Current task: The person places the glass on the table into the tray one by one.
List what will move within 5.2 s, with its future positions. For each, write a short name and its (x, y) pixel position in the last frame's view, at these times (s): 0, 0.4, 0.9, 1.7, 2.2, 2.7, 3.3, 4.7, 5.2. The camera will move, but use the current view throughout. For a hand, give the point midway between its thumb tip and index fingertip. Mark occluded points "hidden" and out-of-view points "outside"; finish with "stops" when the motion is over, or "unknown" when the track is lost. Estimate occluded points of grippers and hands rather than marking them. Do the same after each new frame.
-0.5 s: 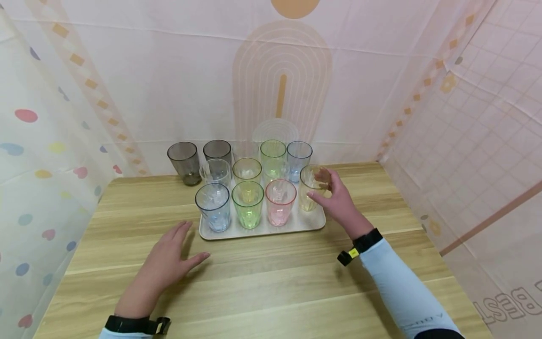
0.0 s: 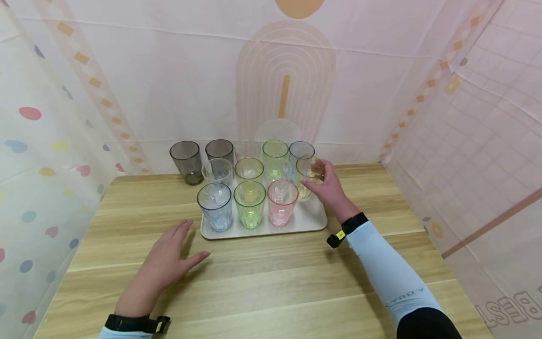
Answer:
smoky gray glass: (188, 162) (188, 162) (188, 162) (188, 162) (188, 162) (188, 162) (187, 161) (172, 222) (229, 242)
right hand: (296, 170) (294, 172) (294, 173) (305, 214) (305, 226) (306, 226) (306, 227) (306, 228) (289, 232)

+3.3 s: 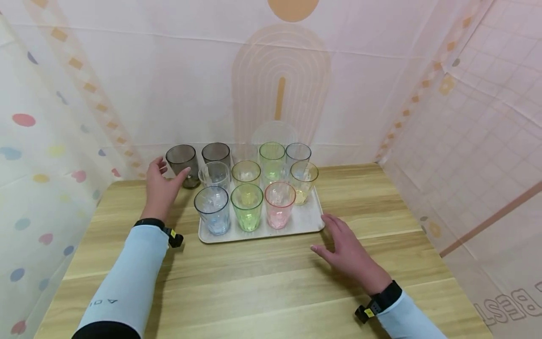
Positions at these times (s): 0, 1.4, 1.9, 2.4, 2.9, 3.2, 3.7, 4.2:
smoky gray glass: (184, 165) (169, 226) (227, 245) (265, 247) (271, 248) (285, 243) (312, 238) (313, 213)
left hand: (164, 162) (154, 222) (212, 244) (251, 246) (253, 247) (230, 244) (190, 242) (191, 241)
right hand: (304, 229) (304, 229) (287, 234) (260, 245) (257, 247) (270, 241) (296, 235) (301, 208)

